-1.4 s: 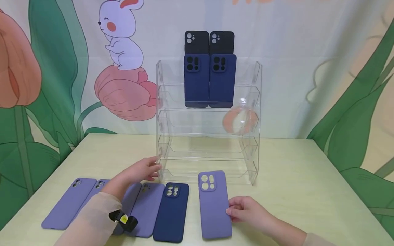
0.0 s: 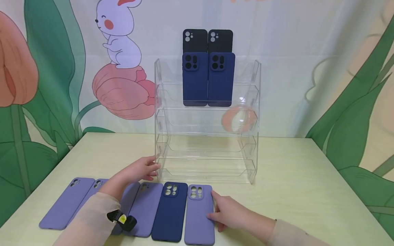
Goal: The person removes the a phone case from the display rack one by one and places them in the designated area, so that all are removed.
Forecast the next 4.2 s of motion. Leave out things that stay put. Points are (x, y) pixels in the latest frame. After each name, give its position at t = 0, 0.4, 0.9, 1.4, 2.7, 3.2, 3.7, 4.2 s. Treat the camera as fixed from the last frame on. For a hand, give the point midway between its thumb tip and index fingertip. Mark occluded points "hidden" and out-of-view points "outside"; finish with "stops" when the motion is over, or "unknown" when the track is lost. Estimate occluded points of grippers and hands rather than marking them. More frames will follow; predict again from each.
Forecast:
navy blue phone case: (221, 79) (221, 79) (221, 79) (221, 79) (221, 79) (222, 80) (227, 71) (230, 79)
right hand: (208, 197) (208, 196) (211, 169) (224, 127) (231, 85) (229, 88) (232, 84) (236, 91)

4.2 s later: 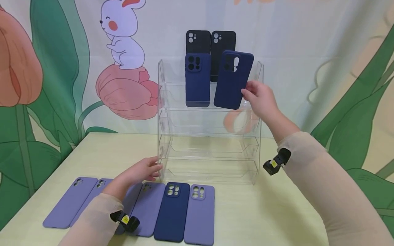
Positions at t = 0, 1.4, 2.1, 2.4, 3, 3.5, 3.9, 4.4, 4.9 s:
navy blue phone case: (233, 80) (234, 129) (235, 157) (234, 164) (234, 175) (236, 193) (235, 207) (237, 216) (235, 216)
right hand: (239, 92) (240, 133) (241, 159) (240, 165) (241, 175) (242, 191) (243, 203) (245, 211) (240, 205)

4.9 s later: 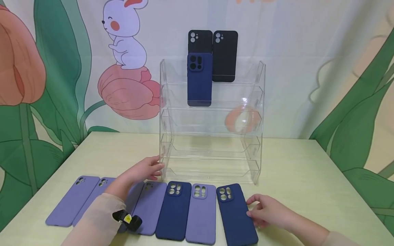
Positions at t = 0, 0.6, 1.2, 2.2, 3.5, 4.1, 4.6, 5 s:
navy blue phone case: (199, 79) (199, 79) (199, 79) (199, 79) (199, 79) (199, 79) (199, 79) (210, 71)
right hand: (242, 204) (238, 201) (234, 186) (224, 137) (214, 96) (211, 89) (209, 89) (217, 84)

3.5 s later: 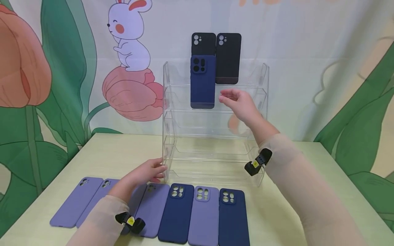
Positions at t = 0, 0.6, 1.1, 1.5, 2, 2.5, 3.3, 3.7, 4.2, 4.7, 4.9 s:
navy blue phone case: (203, 82) (203, 82) (202, 81) (214, 73) (218, 91) (223, 111) (231, 130) (240, 146) (251, 164) (260, 179) (263, 186)
right hand: (217, 98) (214, 91) (212, 91) (221, 86) (225, 103) (229, 121) (238, 139) (246, 152) (256, 168) (264, 182) (268, 187)

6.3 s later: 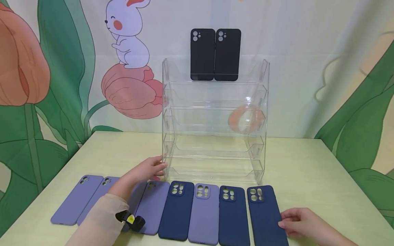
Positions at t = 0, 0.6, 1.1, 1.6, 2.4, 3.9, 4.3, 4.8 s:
navy blue phone case: (267, 217) (263, 219) (260, 216) (259, 213) stops
right hand: (272, 212) (268, 212) (265, 208) (261, 189) (248, 137) (238, 81) (238, 64) (235, 63)

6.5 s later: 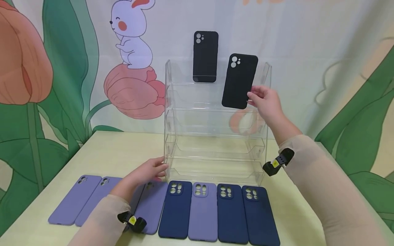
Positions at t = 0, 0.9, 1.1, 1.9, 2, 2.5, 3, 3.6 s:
black phone case: (239, 81) (239, 102) (239, 106) (243, 130) (244, 131) (253, 145) (271, 161) (285, 188)
right hand: (244, 94) (243, 112) (243, 116) (249, 136) (250, 137) (258, 149) (275, 164) (290, 187)

